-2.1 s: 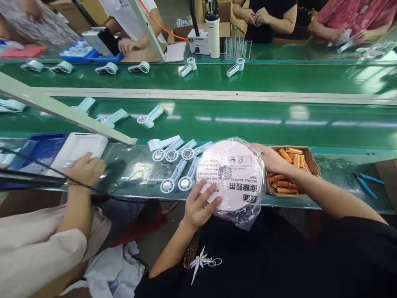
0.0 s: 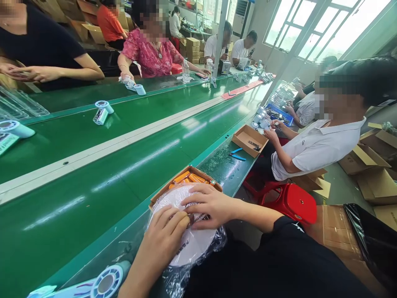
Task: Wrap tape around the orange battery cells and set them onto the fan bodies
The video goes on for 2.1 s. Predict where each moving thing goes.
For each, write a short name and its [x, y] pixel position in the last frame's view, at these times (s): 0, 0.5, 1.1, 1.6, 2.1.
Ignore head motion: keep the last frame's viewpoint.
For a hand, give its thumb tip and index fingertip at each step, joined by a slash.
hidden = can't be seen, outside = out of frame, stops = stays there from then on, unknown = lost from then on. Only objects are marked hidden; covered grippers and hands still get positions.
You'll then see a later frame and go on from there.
white tape roll: [185, 225] [186, 225] [187, 213] [189, 199] [183, 212]
white tape roll: [185, 223] [186, 224] [187, 211] [189, 197] [187, 209]
clear plastic wrapper with label: [187, 232] [186, 232] [181, 223] [185, 197] [194, 211]
left hand: [178, 223]/[189, 222] [186, 224]/[182, 214] [140, 240]/[144, 244] [177, 228]/[169, 226] [206, 243]/[168, 209]
right hand: [190, 226]/[184, 214] [187, 217]/[186, 216] [217, 179]/[215, 183] [220, 165]/[220, 168] [204, 198]/[206, 211]

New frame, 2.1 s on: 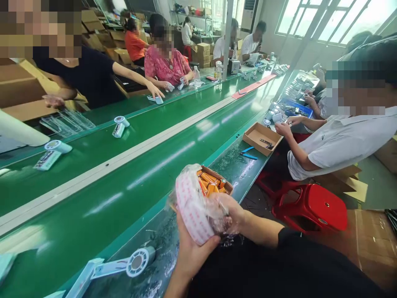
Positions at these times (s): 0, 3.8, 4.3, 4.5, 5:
white tape roll: [195, 207] [201, 253] [242, 238] [254, 233] [241, 254]
white tape roll: [198, 204] [210, 253] [370, 268] outside outside
left hand: [217, 238]/[183, 204] [276, 254]/[268, 249] unknown
right hand: [212, 195]/[215, 207] outside/[232, 276] [349, 279]/[335, 257] [369, 282]/[376, 283] [286, 242]/[278, 237]

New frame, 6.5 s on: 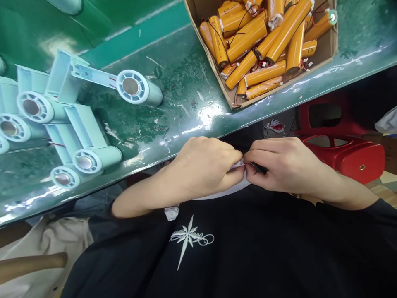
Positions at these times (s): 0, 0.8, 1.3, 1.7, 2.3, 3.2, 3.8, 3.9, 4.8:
white tape roll: [222, 180] [227, 179] [219, 179] [217, 181] [228, 178] [232, 177] [239, 184] [239, 183] [242, 183]
left hand: [238, 163]/[224, 172] [240, 164]/[226, 173] [237, 165]/[227, 176] [236, 169]/[224, 181] [234, 176]/[222, 185] [235, 175]/[224, 187] [238, 182]/[227, 193] [237, 181]/[227, 193] [243, 182]/[231, 190]
right hand: [249, 161]/[250, 169] [249, 163]/[251, 171] [248, 163]/[251, 170] [243, 165]/[247, 171] [240, 174]/[241, 176] [246, 171]/[249, 178] [251, 172]/[259, 178] [251, 174]/[257, 179] [253, 180]/[260, 188]

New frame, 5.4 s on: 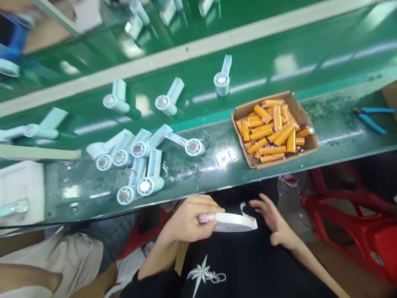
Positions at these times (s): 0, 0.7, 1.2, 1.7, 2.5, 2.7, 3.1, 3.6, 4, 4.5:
white tape roll: [228, 222] hidden hidden [259, 211] [197, 199] [212, 194] [217, 198] [226, 203] [225, 201] [239, 175]
orange battery cell: hidden hidden hidden hidden hidden [276, 113] [269, 105] [239, 175] [245, 171] outside

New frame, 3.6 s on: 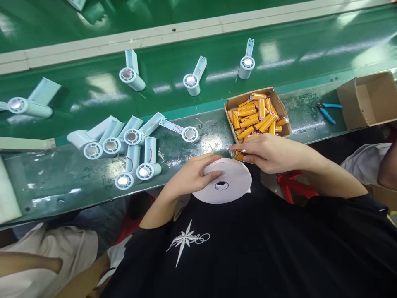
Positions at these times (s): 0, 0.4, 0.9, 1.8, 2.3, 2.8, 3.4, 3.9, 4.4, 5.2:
white tape roll: [221, 181] [221, 180] [232, 159] [227, 141] [227, 141] [227, 141] [227, 137] [211, 124] [198, 122] [203, 119]
orange battery cell: [240, 155] [243, 152] [354, 110] [308, 59] hidden hidden hidden [307, 61] [307, 61] [323, 61]
light blue fan body: [247, 61] [247, 61] [247, 61] [266, 80] [267, 77] [269, 68] [276, 66] [300, 52] [300, 52] [311, 52]
left hand: [222, 171]/[224, 161] [223, 171]/[225, 161] [241, 145]/[247, 127] [256, 85]/[255, 86] [266, 73]/[264, 76] [264, 75]/[265, 70] [225, 157]/[227, 138] [216, 145]/[214, 127] [216, 145]/[199, 123] [212, 143]/[206, 121]
right hand: [241, 160]/[230, 157] [238, 161]/[237, 152] [356, 96]/[362, 74] [280, 79]/[283, 69] [266, 89]/[266, 81] [266, 86]/[265, 84] [274, 81]/[272, 78] [261, 111]/[257, 109] [282, 96]/[273, 101] unknown

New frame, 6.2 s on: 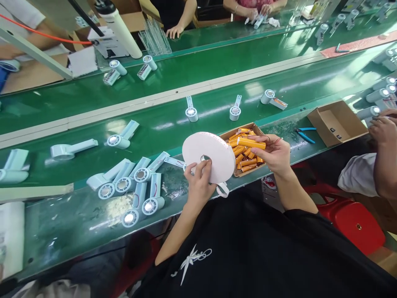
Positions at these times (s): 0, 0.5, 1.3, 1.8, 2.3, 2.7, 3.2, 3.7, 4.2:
white tape roll: [208, 157] [206, 157] [238, 155] [235, 161] [235, 161] [235, 161] [235, 161] [235, 162] [221, 150]
orange battery cell: [251, 143] [237, 154] [295, 119] [282, 111] [266, 103] [258, 110] [262, 109] [266, 109] [266, 109]
light blue fan body: [235, 109] [235, 109] [235, 109] [249, 101] [251, 112] [252, 111] [253, 111] [258, 106] [258, 106]
left hand: [208, 178]/[210, 162] [208, 176]/[210, 160] [229, 179]/[238, 155] [255, 114]/[247, 107] [247, 114]/[246, 115] [249, 108]/[249, 111] [253, 105]/[253, 109] [228, 174]/[237, 159] [219, 167]/[220, 154]
right hand: [250, 150]/[256, 143] [238, 162]/[240, 155] [298, 120]/[292, 114] [280, 113]/[277, 113] [263, 105]/[263, 99] [256, 111]/[253, 108] [252, 117]/[252, 115] [274, 113]/[266, 111] [258, 163]/[252, 158]

